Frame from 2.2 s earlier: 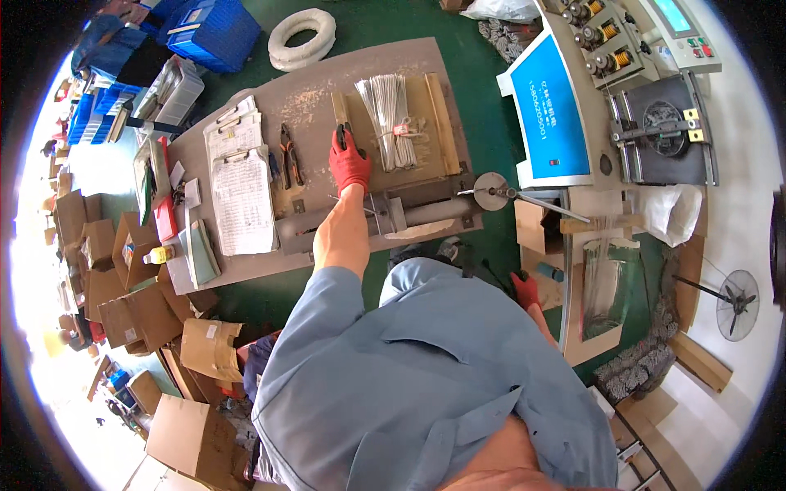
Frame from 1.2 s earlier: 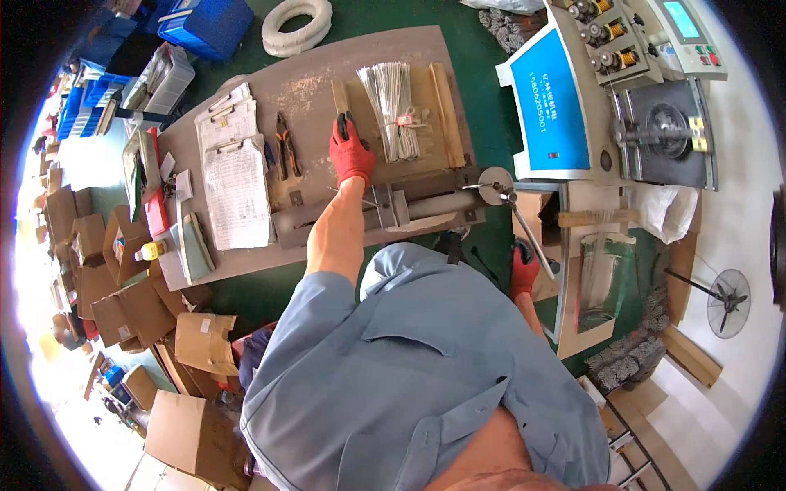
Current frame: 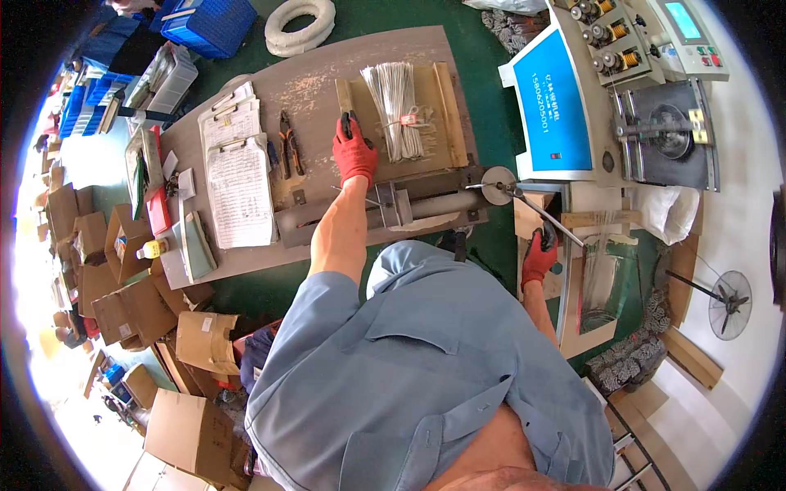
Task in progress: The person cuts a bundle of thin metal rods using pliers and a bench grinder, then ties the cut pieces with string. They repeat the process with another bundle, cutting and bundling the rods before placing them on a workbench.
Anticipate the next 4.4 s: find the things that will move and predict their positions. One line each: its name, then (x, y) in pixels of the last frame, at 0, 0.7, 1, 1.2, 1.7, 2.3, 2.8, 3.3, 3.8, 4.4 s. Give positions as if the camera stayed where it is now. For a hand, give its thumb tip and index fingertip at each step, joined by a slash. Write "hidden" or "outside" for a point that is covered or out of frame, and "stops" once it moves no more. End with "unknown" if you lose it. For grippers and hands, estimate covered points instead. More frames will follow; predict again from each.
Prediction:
metal lever handle of bench cutter: (549, 218) (555, 198) (557, 190) (554, 176) (540, 138) (528, 125) (533, 127) (536, 133) (504, 119) (484, 115)
right hand: (537, 231)/(546, 224) (520, 212)/(538, 194) (506, 202)/(526, 181) (503, 195)/(526, 172) (498, 186)/(517, 162) (496, 186)/(513, 158) (496, 188)/(517, 159) (494, 192)/(516, 164) (516, 229)/(528, 219) (524, 282)/(519, 282)

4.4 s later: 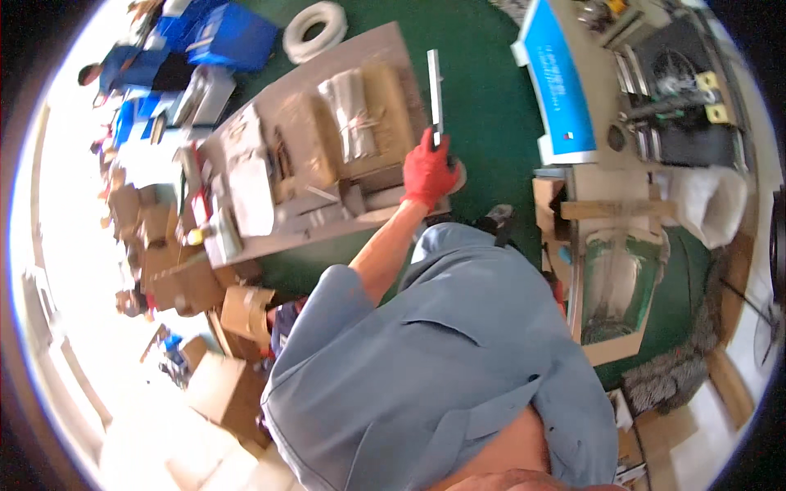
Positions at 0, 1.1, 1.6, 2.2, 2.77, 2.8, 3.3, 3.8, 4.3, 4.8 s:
metal lever handle of bench cutter: (436, 104) (433, 105) (413, 94) hidden hidden hidden hidden hidden hidden hidden
left hand: (454, 164)/(446, 138) (454, 164)/(443, 141) (444, 148)/(433, 113) (480, 67)/(476, 65) (447, 38)/(445, 41) (443, 43)/(440, 44) outside outside outside (455, 0)/(453, 0)
right hand: (539, 276)/(536, 276) (551, 233)/(550, 229) (591, 219)/(594, 207) (598, 73)/(607, 65) outside outside unknown

